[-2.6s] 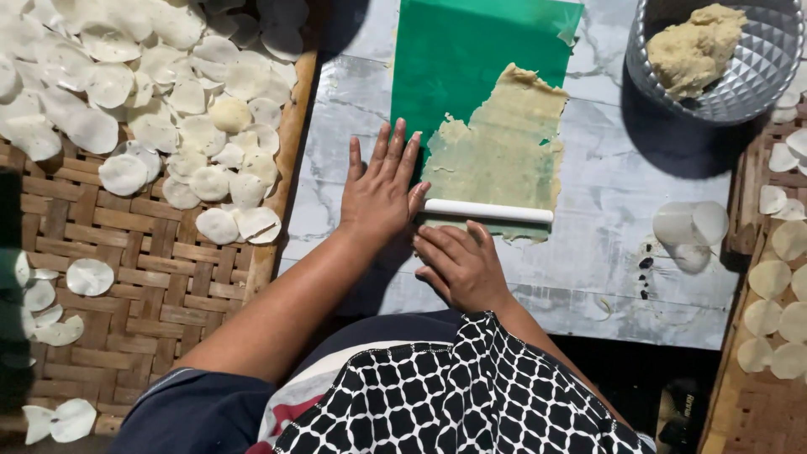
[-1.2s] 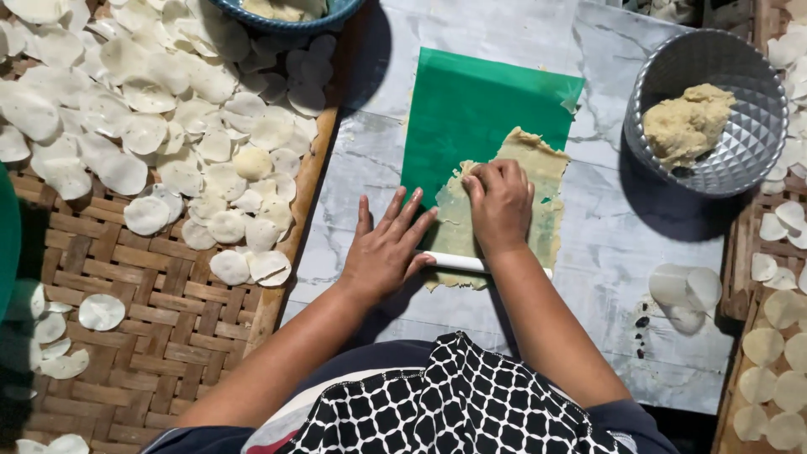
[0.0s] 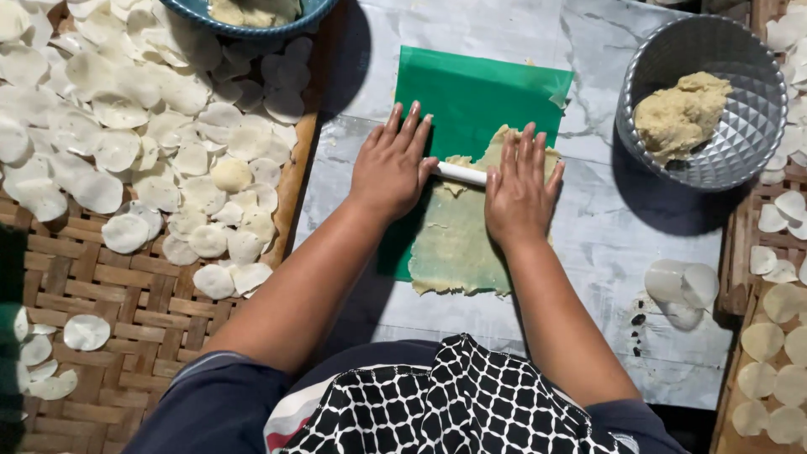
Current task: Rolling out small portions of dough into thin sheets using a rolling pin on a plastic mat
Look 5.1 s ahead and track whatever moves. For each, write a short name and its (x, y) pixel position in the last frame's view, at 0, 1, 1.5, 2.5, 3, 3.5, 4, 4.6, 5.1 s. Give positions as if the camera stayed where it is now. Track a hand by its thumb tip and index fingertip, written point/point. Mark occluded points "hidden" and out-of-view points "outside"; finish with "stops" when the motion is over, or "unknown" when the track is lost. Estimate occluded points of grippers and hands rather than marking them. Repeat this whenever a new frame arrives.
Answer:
white rolling pin: (472, 177) (463, 188) (456, 189) (456, 202) (458, 234) (437, 308) (472, 180) (479, 187) (463, 219)
left hand: (436, 159)/(428, 119) (409, 176)/(422, 165) (423, 175)/(418, 133) (433, 149)/(411, 101) (427, 184)/(411, 126) (386, 301)/(401, 273) (422, 169)/(431, 155) (438, 187)/(434, 141) (429, 197)/(425, 152)
right hand: (493, 168)/(510, 133) (485, 206)/(486, 184) (473, 188)/(500, 152) (499, 167)/(521, 139) (504, 193)/(529, 162) (474, 327)/(478, 304) (509, 200)/(511, 168) (491, 212)/(524, 178) (494, 220)/(518, 184)

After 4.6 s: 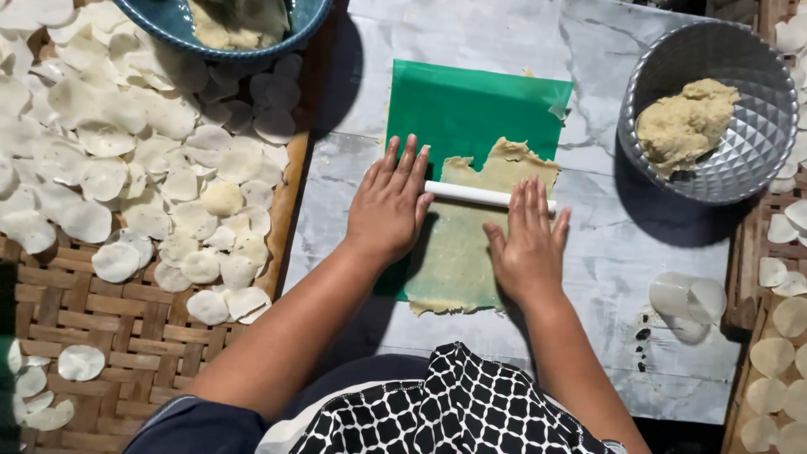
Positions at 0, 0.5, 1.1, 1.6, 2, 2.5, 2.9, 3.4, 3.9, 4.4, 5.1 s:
white rolling pin: (474, 194) (459, 227) (466, 254) (446, 313) (492, 246) (488, 210) (494, 268) (498, 264) (497, 267) stops
gray faceted bowl: (707, 111) (707, 111) (707, 111) (707, 111) (707, 111) (707, 111) (707, 111) (707, 111) (707, 111) (707, 111) (737, 145)
large yellow dough lump: (683, 125) (683, 125) (683, 125) (683, 125) (683, 125) (683, 125) (683, 125) (679, 115) (680, 116) (681, 122) (709, 149)
left hand: (432, 196)/(426, 150) (424, 207)/(418, 162) (440, 224)/(422, 176) (383, 305)/(401, 288) (454, 251)/(441, 208) (457, 171)/(432, 132) (454, 272)/(452, 224) (454, 273)/(457, 229) (453, 275)/(457, 234) (452, 275)/(455, 233) (452, 282)/(455, 238)
right hand: (487, 219)/(519, 184) (491, 227)/(513, 189) (499, 248)/(515, 213) (500, 334)/(485, 309) (525, 263)/(551, 222) (514, 186)/(541, 143) (538, 273)/(544, 242) (655, 134)/(703, 120) (666, 132)/(695, 123) (658, 158)/(699, 134) (711, 168)/(718, 143)

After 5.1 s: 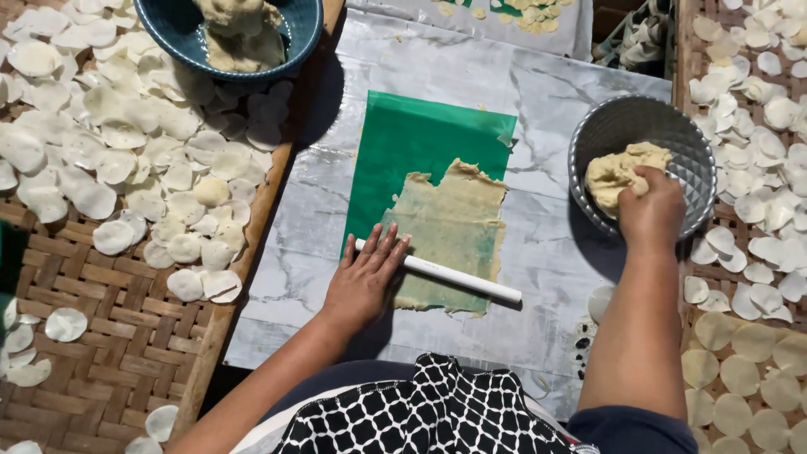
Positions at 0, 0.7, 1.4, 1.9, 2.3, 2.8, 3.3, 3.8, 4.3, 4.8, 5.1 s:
white rolling pin: (440, 271) (437, 273) (434, 281) (441, 196) (435, 205) (432, 204) (434, 214) (432, 194) (436, 206) (439, 185) (434, 195)
gray faceted bowl: (642, 170) (626, 185) stops
large yellow dough lump: (623, 174) (608, 203) stops
small dough piece: (637, 184) (701, 182) (425, 195) (444, 190) (433, 192) (430, 186) (431, 194) (434, 181) (433, 185) (445, 176) (439, 180)
left hand: (400, 278)/(403, 237) (400, 278)/(401, 237) (397, 267)/(401, 259) (398, 185)/(411, 173) (408, 201)/(410, 169) (402, 183)/(394, 153) (397, 204)/(397, 168) (404, 150)/(390, 110) (403, 187)/(393, 151) (414, 158)/(412, 121) (405, 182)/(399, 144)
right hand: (631, 193)/(636, 173) (726, 188)/(714, 182) (443, 207)/(465, 166) (473, 187)/(488, 195) (475, 206)/(492, 169) (462, 194)/(487, 164) (468, 226)/(478, 194) (457, 176)/(494, 142) (462, 223)/(461, 203) (461, 181)/(487, 142) (456, 198)/(486, 162)

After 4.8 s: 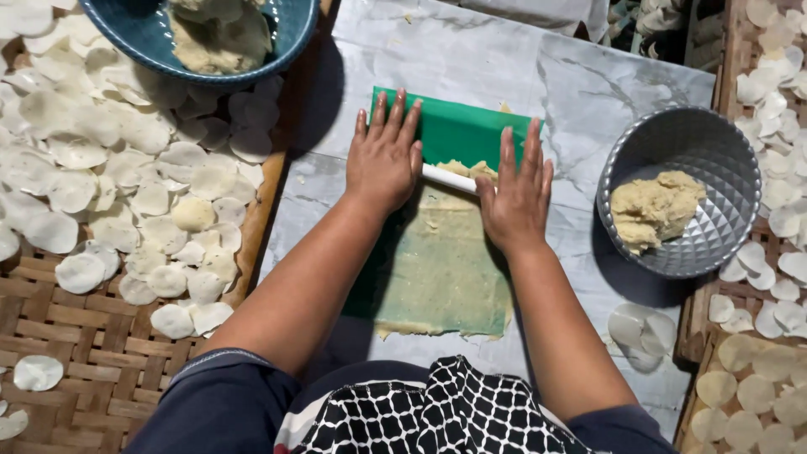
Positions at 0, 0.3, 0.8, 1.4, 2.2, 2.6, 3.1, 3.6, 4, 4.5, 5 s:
white rolling pin: (450, 179) (444, 190) (446, 188) (443, 182) (431, 237) (429, 228) (425, 250) (418, 262) (425, 237) (423, 273) (419, 262)
left hand: (421, 146)/(419, 102) (412, 175)/(405, 131) (411, 171)/(399, 124) (411, 166)/(399, 120) (390, 215)/(384, 172) (397, 173)/(383, 124) (387, 191)/(365, 141) (379, 260)/(377, 246) (376, 219)/(377, 200) (386, 264)/(377, 222) (389, 241)/(376, 196)
right hand: (476, 175)/(507, 131) (468, 192)/(504, 152) (462, 196)/(501, 156) (454, 196)/(493, 154) (458, 247)/(490, 211) (470, 199)/(500, 165) (464, 216)/(491, 181) (445, 275)/(449, 256) (442, 259)/(451, 232) (450, 281)/(454, 243) (443, 263)/(467, 221)

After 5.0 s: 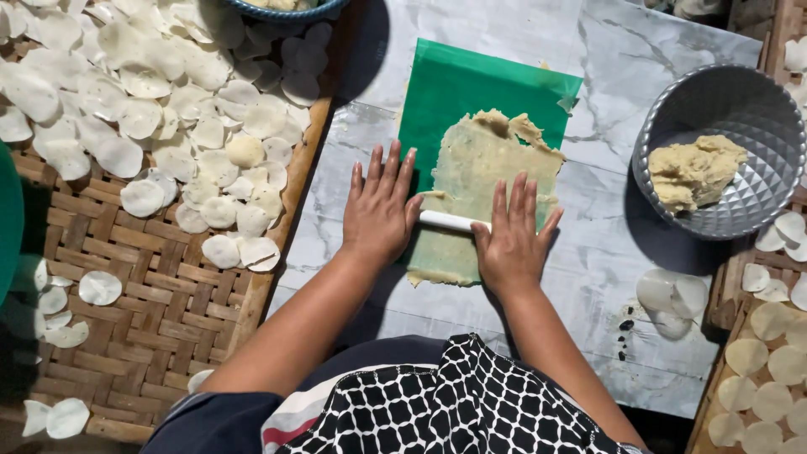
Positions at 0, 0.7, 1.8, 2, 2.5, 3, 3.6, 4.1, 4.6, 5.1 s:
white rolling pin: (450, 221) (454, 222) (456, 235) (454, 231) (503, 135) (499, 135) (495, 127) (487, 142) (512, 112) (510, 97)
left hand: (423, 197)/(411, 152) (420, 188)/(406, 139) (457, 245)/(459, 225) (457, 227)/(460, 218) (480, 113)/(475, 77) (471, 111)/(473, 68) (459, 82)/(449, 37) (454, 105)/(439, 59) (484, 96)/(483, 65) (473, 92)/(486, 52)
right hand: (473, 224)/(500, 183) (481, 238)/(491, 221) (528, 158)/(521, 152) (523, 189)/(518, 188) (531, 130)/(548, 145) (534, 133)/(551, 98) (532, 111)/(559, 80) (518, 163)/(524, 143) (550, 144)/(544, 117) (541, 118)/(536, 98)

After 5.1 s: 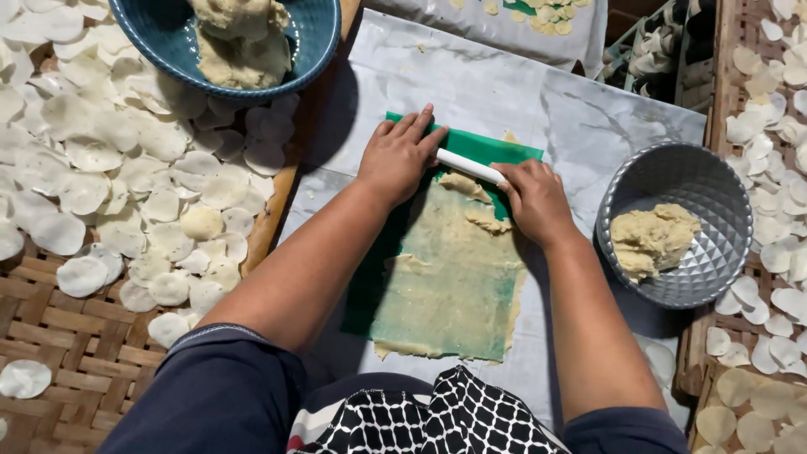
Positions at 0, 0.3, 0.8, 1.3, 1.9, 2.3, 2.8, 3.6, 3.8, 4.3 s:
white rolling pin: (470, 166) (460, 180) (456, 173) (457, 164) (465, 162) (455, 187) (450, 186) (466, 168) (460, 168) (460, 180)
left hand: (436, 161)/(446, 126) (432, 158)/(425, 152) (429, 168)/(433, 129) (431, 157)/(435, 116) (430, 163)/(432, 144) (424, 185)/(436, 157) (433, 155)/(426, 115) (439, 159)/(432, 143) (434, 151)/(429, 113) (416, 173)/(438, 143)
right hand: (500, 186)/(495, 167) (491, 205)/(485, 180) (475, 189)/(493, 151) (482, 175)/(506, 140) (492, 181)/(494, 164) (485, 198)/(487, 169) (475, 178)/(498, 142) (496, 165)/(505, 163) (493, 173)/(514, 143) (485, 203)/(489, 179)

